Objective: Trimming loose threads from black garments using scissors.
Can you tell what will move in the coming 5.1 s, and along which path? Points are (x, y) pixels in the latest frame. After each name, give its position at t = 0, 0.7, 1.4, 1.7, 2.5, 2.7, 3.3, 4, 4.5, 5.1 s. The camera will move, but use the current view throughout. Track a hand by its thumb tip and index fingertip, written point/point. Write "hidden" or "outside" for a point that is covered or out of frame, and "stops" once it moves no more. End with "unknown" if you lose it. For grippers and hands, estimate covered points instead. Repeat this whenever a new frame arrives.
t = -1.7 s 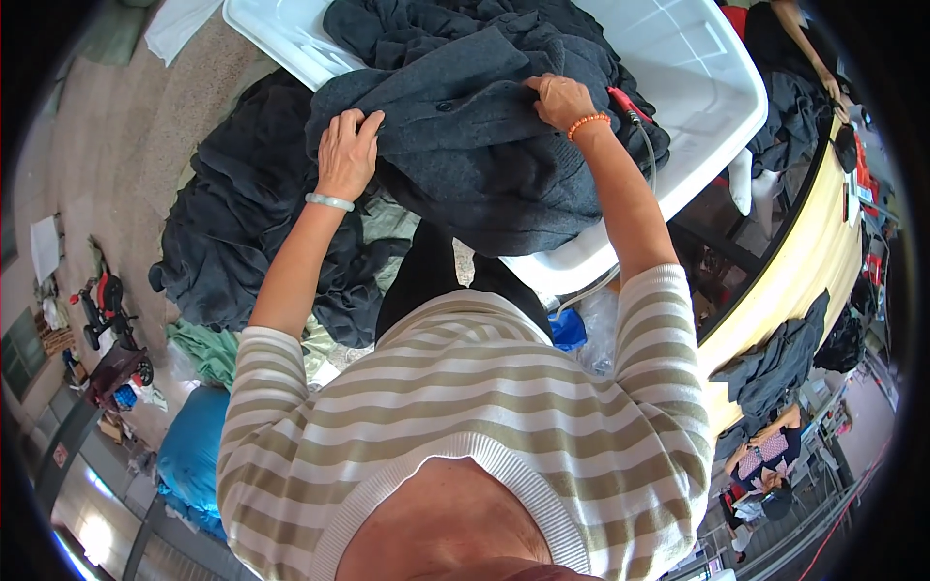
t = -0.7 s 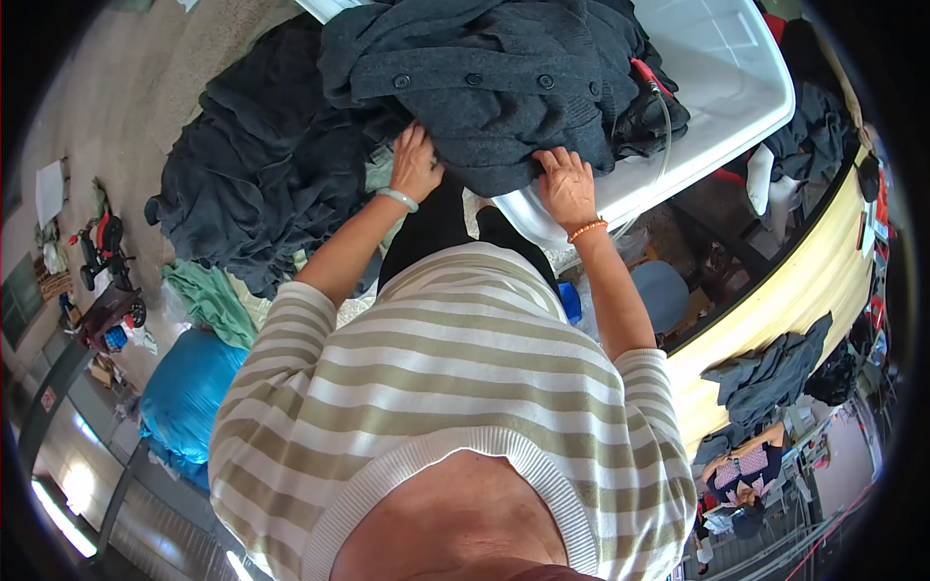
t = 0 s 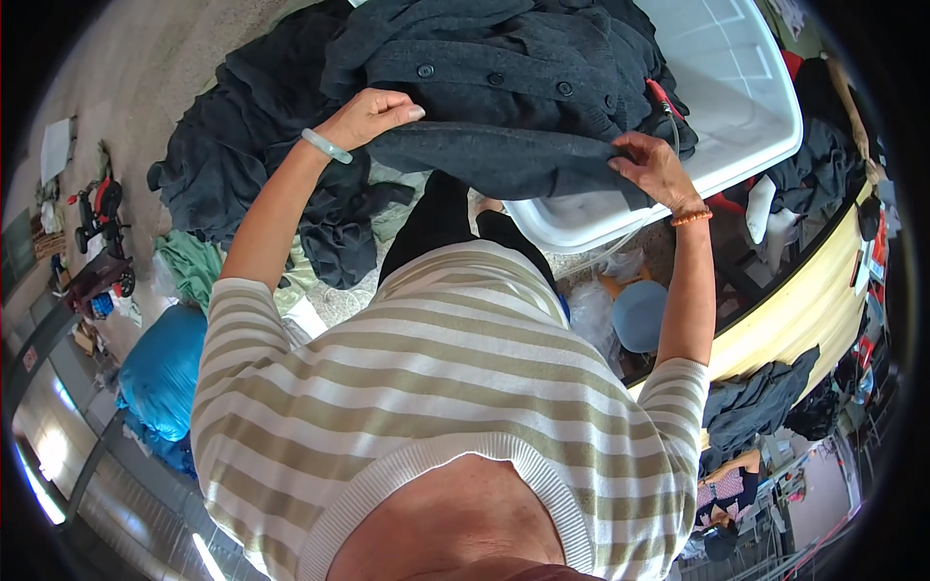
black buttoned cardigan: (494, 94) (497, 95) (501, 99) (501, 93) (490, 88) (487, 84) (498, 72) (520, 69) (527, 65) (529, 74)
left hand: (414, 121)/(414, 123) (406, 96)/(399, 107) (383, 101)/(377, 107) (388, 96)/(380, 103) (398, 92)/(391, 94) (406, 91)/(401, 93) (414, 81)/(410, 71) (412, 92)/(413, 93) (417, 108)/(422, 99) (410, 113)/(411, 110)
right hand: (615, 164)/(616, 153) (609, 147)/(608, 115) (621, 129)/(617, 114) (605, 139)/(613, 123) (611, 95)/(612, 88) (463, 82)/(455, 64) (443, 108)/(438, 101) (429, 101)/(435, 93) (434, 115)/(442, 110) (421, 120)/(426, 111)

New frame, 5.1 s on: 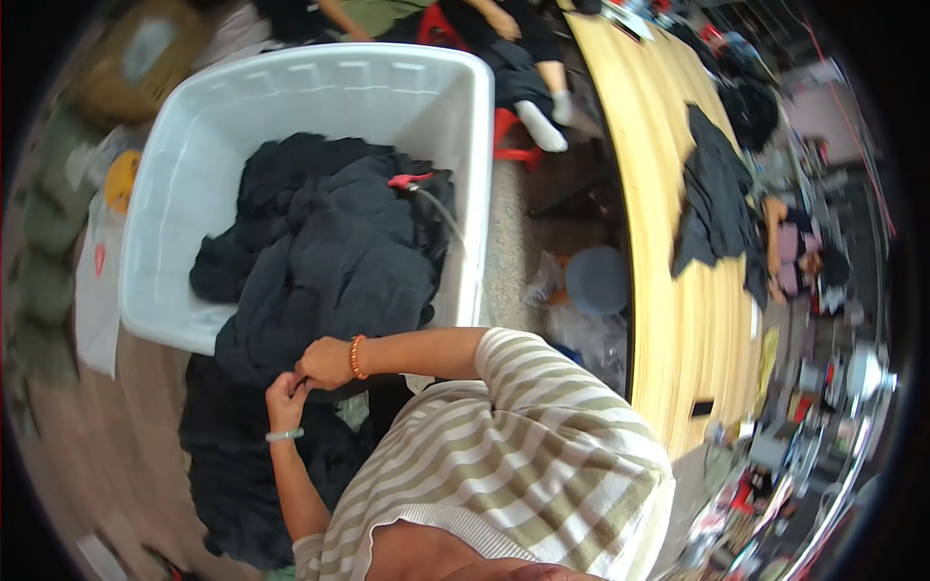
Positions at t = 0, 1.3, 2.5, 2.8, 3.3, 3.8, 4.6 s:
black buttoned cardigan: (327, 290) (340, 290) (317, 289) (308, 286) (325, 293) (313, 312) (300, 347)
black knit garment: (715, 196) (715, 196) (715, 196) (715, 196) (715, 196) (711, 188) (648, 147)
left hand: (306, 386)/(304, 384) (340, 287)/(336, 285) (347, 327)/(346, 313) (334, 329)/(335, 322) (325, 338)/(323, 337) (309, 350)/(306, 352) (311, 373)/(307, 376)
right hand: (311, 388)/(308, 379) (350, 331)/(349, 326) (353, 326)/(359, 314) (355, 332)/(356, 323) (412, 254)/(410, 239) (670, 228)/(682, 232) (638, 179)/(647, 167)

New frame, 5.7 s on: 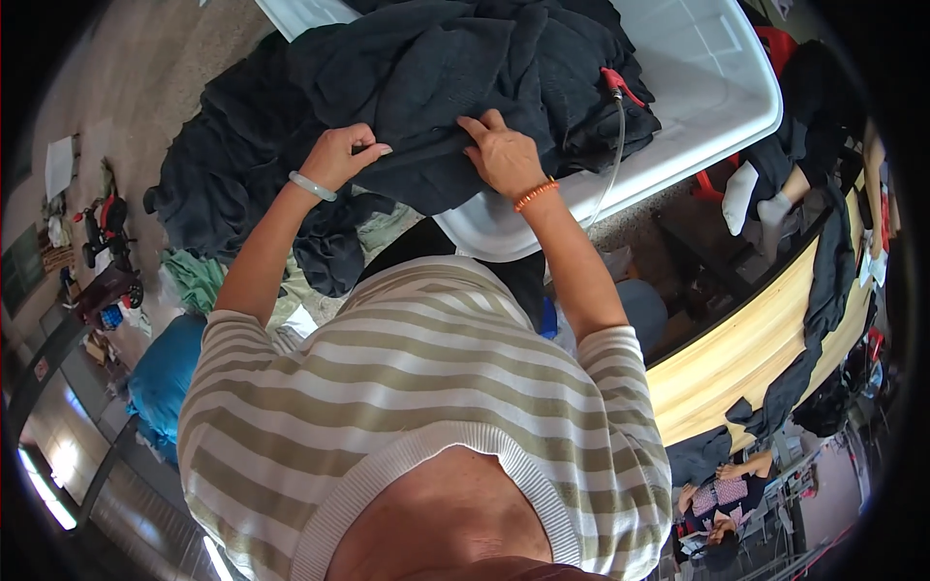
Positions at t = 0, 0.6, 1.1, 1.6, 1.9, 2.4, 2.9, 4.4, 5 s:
black buttoned cardigan: (429, 102) (429, 112) (410, 97) (406, 93) (397, 101) (403, 101) (408, 88) (401, 85) (399, 88)
left hand: (386, 150)/(368, 152) (400, 158)/(385, 156) (383, 161)/(377, 146) (398, 177)/(394, 159) (402, 171)/(398, 159) (413, 180)/(410, 163) (408, 173)/(402, 157) (382, 170)/(381, 160) (374, 147)/(359, 120)
right hand: (473, 148)/(465, 123) (486, 235)/(482, 219) (456, 182)/(446, 163) (409, 163)/(393, 153) (417, 156)/(415, 148) (435, 156)/(433, 158) (416, 151)/(416, 153) (413, 152)/(404, 148) (570, 54)/(561, 49)

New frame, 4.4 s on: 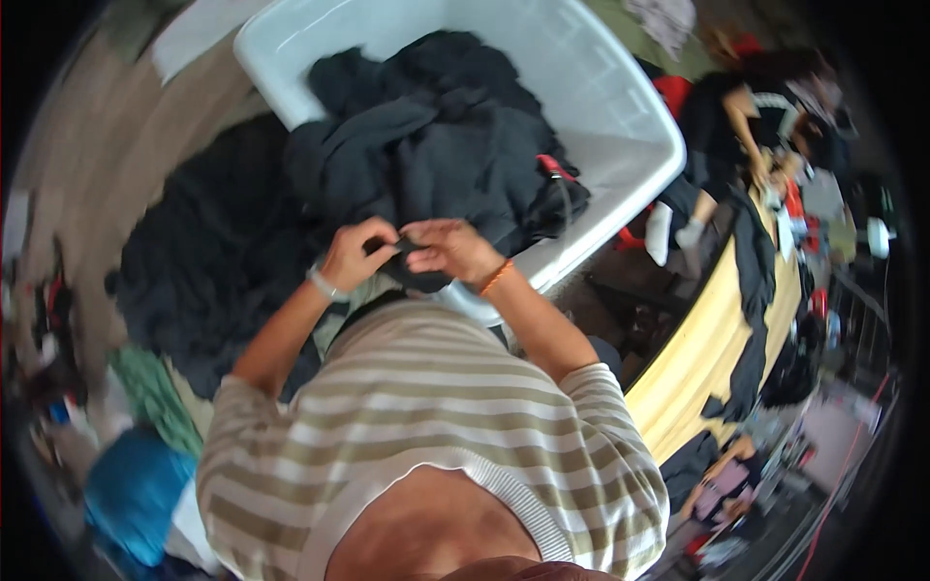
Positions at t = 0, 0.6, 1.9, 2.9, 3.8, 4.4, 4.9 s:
black buttoned cardigan: (407, 174) (402, 177) (403, 189) (401, 216) (417, 202) (426, 205) (430, 200)
left hand: (391, 249)/(391, 240) (369, 234)/(359, 207) (425, 230)/(417, 218) (407, 285)/(408, 276) (378, 278)/(377, 269) (363, 283)/(370, 267) (376, 282)/(384, 264)
right hand: (417, 233)/(405, 231) (542, 146)/(535, 142) (452, 222)/(432, 216) (434, 278)/(419, 275) (396, 286)/(392, 277) (383, 284)/(387, 276) (392, 275)/(392, 278)

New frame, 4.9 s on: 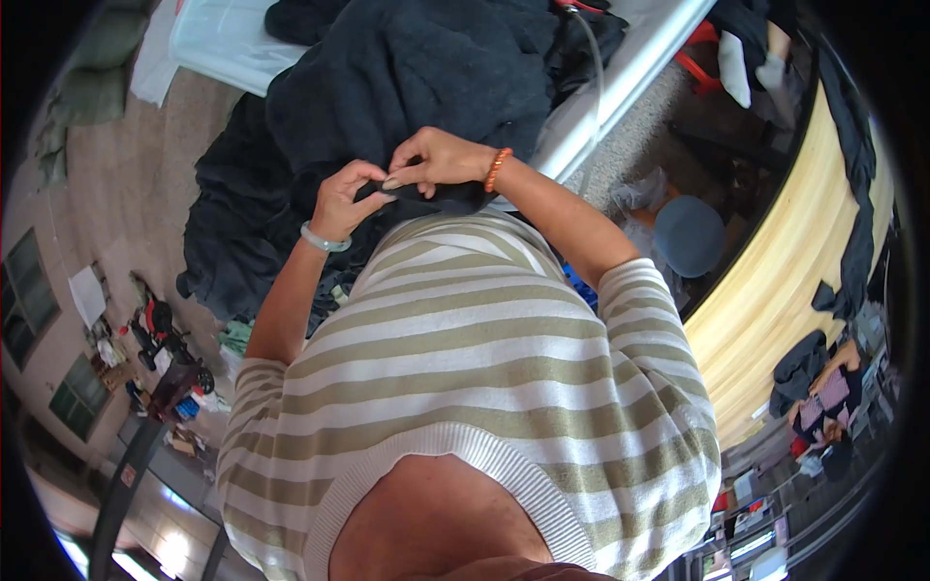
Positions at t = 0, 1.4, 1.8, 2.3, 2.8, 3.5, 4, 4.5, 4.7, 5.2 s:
black buttoned cardigan: (407, 87) (410, 81) (395, 98) (405, 91) (405, 82) (126, 245) (665, 71) (882, 371) (851, 277) (851, 277)
black buttoned cardigan: hidden hidden hidden hidden hidden (474, 43) (474, 43) (474, 43) (457, 44) (439, 89)
left hand: (383, 195)/(383, 174) (323, 151)/(313, 152) (286, 163)/(278, 164) (342, 125)/(339, 112) (318, 102)/(290, 102) (100, 315)/(65, 258) outside (533, 91)/(504, 42) (540, 85)/(509, 52) (371, 157)/(361, 159)
right hand: (390, 185)/(397, 186) (332, 131)/(318, 137) (446, 75)/(446, 42) (505, 96)/(514, 67) (540, 34)/(550, 6) (220, 222)/(193, 39) (695, 177)/(764, 128) unknown

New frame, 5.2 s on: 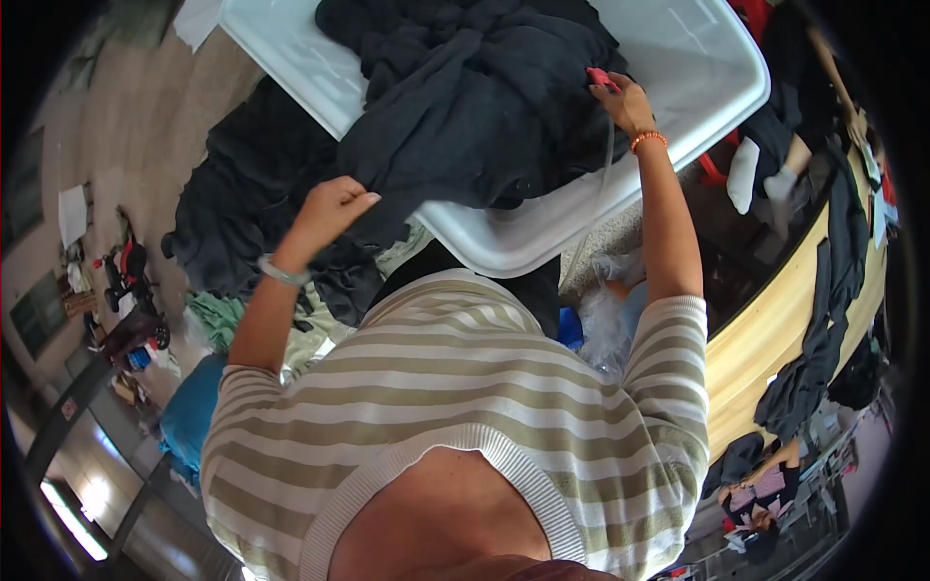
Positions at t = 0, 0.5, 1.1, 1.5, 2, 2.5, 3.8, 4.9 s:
black buttoned cardigan: (458, 131) (446, 132) (482, 132) (496, 117) (497, 111) (481, 115) (743, 427) (743, 427)
black buttoned cardigan: hidden hidden hidden hidden hidden hidden (523, 96) (496, 103)
red air gun with hose: (600, 78) (575, 82) (622, 98) (564, 234) (553, 219) (544, 260) (689, 414) (603, 153)
left hand: (378, 196)/(368, 193) (458, 198)/(451, 185) (515, 126)/(494, 114) (494, 113)/(495, 115) (490, 118)/(492, 114) (446, 130)/(435, 97) (657, 135)/(640, 125) (484, 192)/(488, 178)
right hand: (594, 88)/(614, 78) (583, 90)/(592, 85) (620, 119)/(627, 109) (568, 249)/(574, 235) (549, 238)/(560, 231) (537, 293)/(548, 262) (675, 428)/(679, 424) (599, 167)/(615, 166)

